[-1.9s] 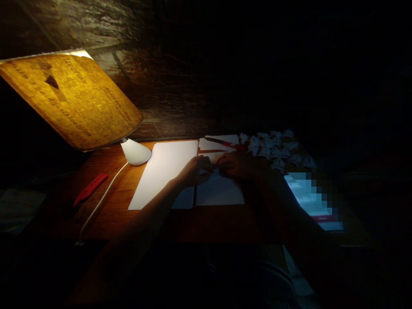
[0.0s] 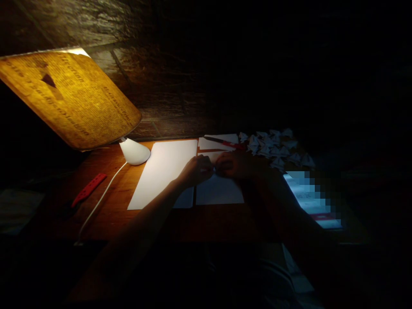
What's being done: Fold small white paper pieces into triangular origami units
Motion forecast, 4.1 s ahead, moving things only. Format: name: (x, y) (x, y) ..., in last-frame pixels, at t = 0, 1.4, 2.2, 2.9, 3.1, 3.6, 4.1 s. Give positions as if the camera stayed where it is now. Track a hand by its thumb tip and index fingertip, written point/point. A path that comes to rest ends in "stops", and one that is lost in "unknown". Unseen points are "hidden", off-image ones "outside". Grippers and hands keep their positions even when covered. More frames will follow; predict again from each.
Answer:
left hand: (211, 171)/(209, 173) (214, 176)/(216, 172) stops
right hand: (218, 173)/(216, 170) (220, 165)/(217, 167) stops

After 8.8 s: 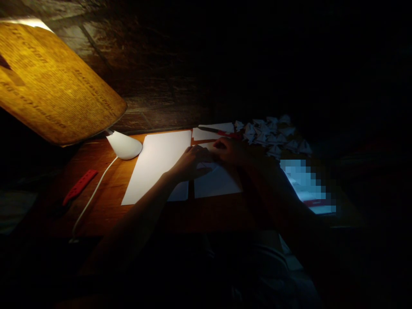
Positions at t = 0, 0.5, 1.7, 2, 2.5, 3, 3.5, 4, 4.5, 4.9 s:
left hand: (210, 169)/(213, 163) (210, 169)/(212, 163) (210, 169)/(214, 161) (210, 169)/(213, 160) (203, 159)/(208, 160) (205, 161)/(209, 162) (207, 164)/(212, 164) stops
right hand: (213, 154)/(214, 148) (212, 152)/(214, 148) (214, 153)/(213, 148) (218, 149)/(213, 147) (215, 156)/(214, 155) (217, 160)/(210, 160) (214, 155)/(214, 149) (217, 156)/(214, 154) (217, 155)/(213, 155) (220, 158)/(215, 157)

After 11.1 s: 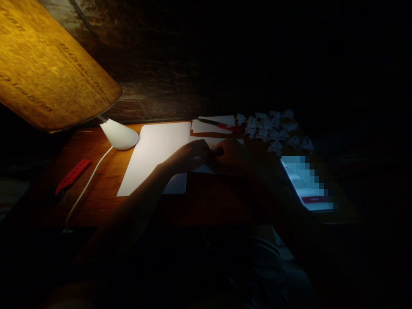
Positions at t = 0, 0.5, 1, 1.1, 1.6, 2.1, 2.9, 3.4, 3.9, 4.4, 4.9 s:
right hand: (212, 157)/(215, 159) (215, 158)/(215, 158) (220, 158)/(213, 158) (220, 158)/(213, 159) (217, 157)/(214, 154) (220, 158)/(219, 150) (218, 157)/(221, 148) (211, 158)/(216, 146) (216, 158)/(220, 141) (218, 156)/(220, 141) (217, 154)/(220, 139)

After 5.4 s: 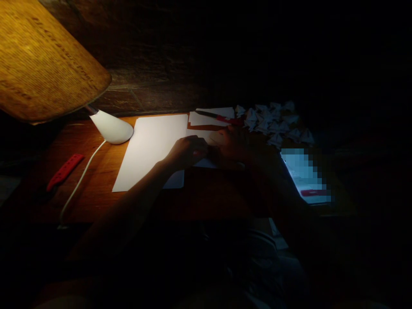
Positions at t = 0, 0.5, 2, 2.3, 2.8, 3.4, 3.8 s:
right hand: (220, 147)/(219, 134) (213, 149)/(217, 134) (212, 150)/(217, 134) stops

